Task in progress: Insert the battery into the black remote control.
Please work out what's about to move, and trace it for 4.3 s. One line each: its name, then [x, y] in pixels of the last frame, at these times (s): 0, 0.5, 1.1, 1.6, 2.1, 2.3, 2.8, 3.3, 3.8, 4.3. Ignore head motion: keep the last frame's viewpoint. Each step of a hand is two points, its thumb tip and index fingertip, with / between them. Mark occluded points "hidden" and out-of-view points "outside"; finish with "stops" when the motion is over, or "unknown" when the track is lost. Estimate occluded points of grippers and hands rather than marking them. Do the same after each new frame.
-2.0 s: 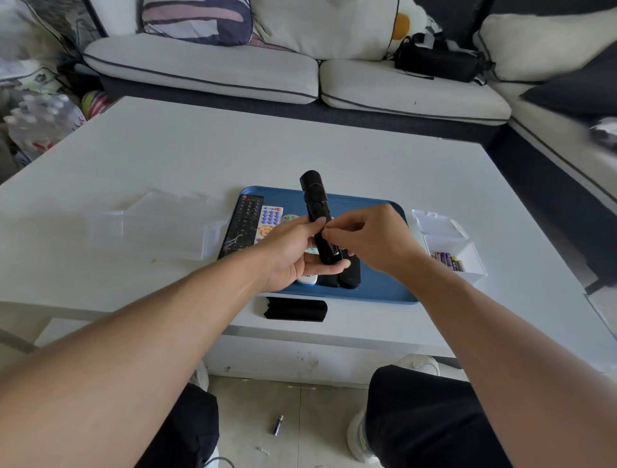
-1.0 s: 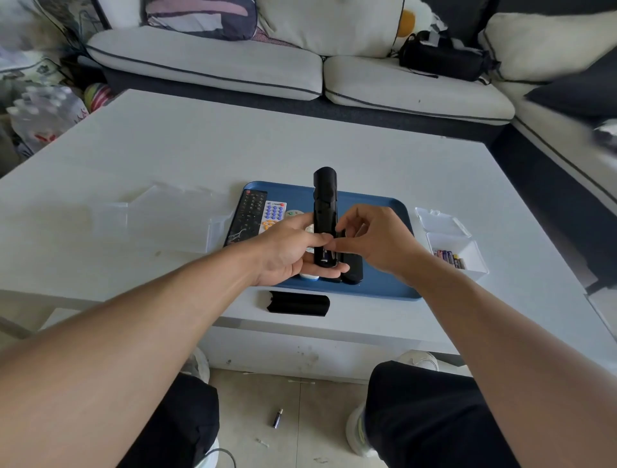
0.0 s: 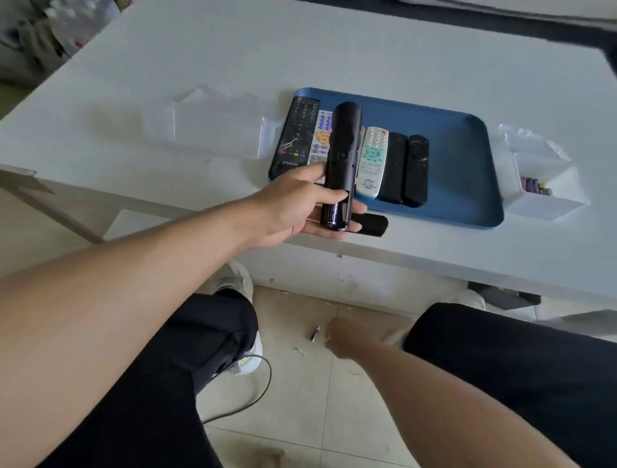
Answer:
slim black remote control: [341, 166] [347, 142] [349, 125] [352, 107] [347, 91] [347, 89] [344, 104] [324, 98] [314, 98] [363, 110]
purple AAA battery: [315, 334] hidden hidden [381, 116] [375, 127] [371, 133] [360, 145] [346, 136] [339, 135] hidden
black battery cover: [364, 224] [364, 224] [364, 224] [364, 224] [364, 224] [364, 224] [364, 224] [349, 223] [356, 204] [386, 142]
left hand: [342, 195]/[355, 180] [349, 173]/[360, 163] [352, 155]/[365, 133] [360, 131]/[372, 118] [366, 123]/[365, 107] [364, 128]/[367, 104] [359, 136]/[360, 115] [342, 132]/[345, 106] [319, 108]/[327, 104] [371, 124]/[366, 118]
right hand: [336, 340]/[327, 338] [320, 334]/[322, 330] [317, 319]/[320, 327] [386, 125]/[388, 117] [376, 134]/[381, 125] [370, 147]/[374, 135] [365, 147]/[385, 160] [351, 236]/[360, 213] [363, 208]/[359, 189] [367, 145]/[382, 130]

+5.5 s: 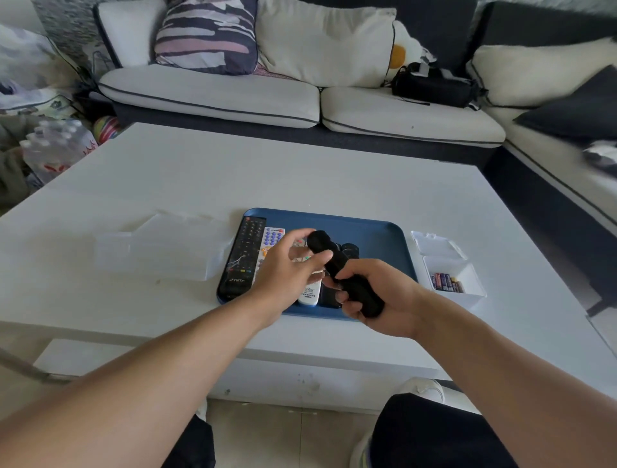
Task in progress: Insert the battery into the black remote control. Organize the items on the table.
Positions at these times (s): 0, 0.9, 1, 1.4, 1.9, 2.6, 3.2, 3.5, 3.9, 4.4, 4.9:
slim black remote control: [345, 273] [365, 276] [366, 277] [367, 272] stops
large clear plastic box: [162, 248] [162, 248] [162, 248] [162, 248] [149, 255] [151, 265] [170, 266] [174, 264] [164, 259] stops
left hand: [329, 253]/[318, 232] [325, 302]/[328, 272] [320, 286]/[323, 255] [220, 242]/[203, 225] [196, 288]/[193, 263] [81, 225]/[82, 212] [115, 262]/[116, 247] [123, 260]/[116, 243] [217, 237]/[215, 219] [386, 270]/[384, 248] [455, 283]/[413, 235]
right hand: [337, 280]/[326, 274] [365, 273]/[368, 265] [367, 268]/[368, 261] [303, 246]/[302, 232] [206, 213]/[226, 219] [167, 250]/[163, 244] [175, 286]/[170, 269] [174, 305]/[169, 258] [292, 257]/[286, 219] [458, 257]/[474, 245] [471, 270]/[469, 254]

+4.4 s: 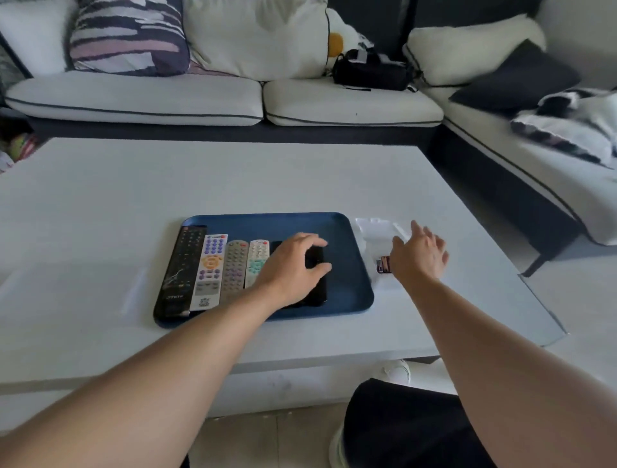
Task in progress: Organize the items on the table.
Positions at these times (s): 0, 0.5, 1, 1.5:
small plastic battery box: [382, 253] [388, 246] [401, 263] [399, 266]
left hand: [329, 262]/[326, 241] [397, 265]/[356, 223] [394, 277]/[389, 266] [393, 272]/[392, 253]
right hand: [400, 239]/[414, 224] [413, 249]/[411, 234] [416, 229]/[411, 238] [411, 257]/[418, 257]

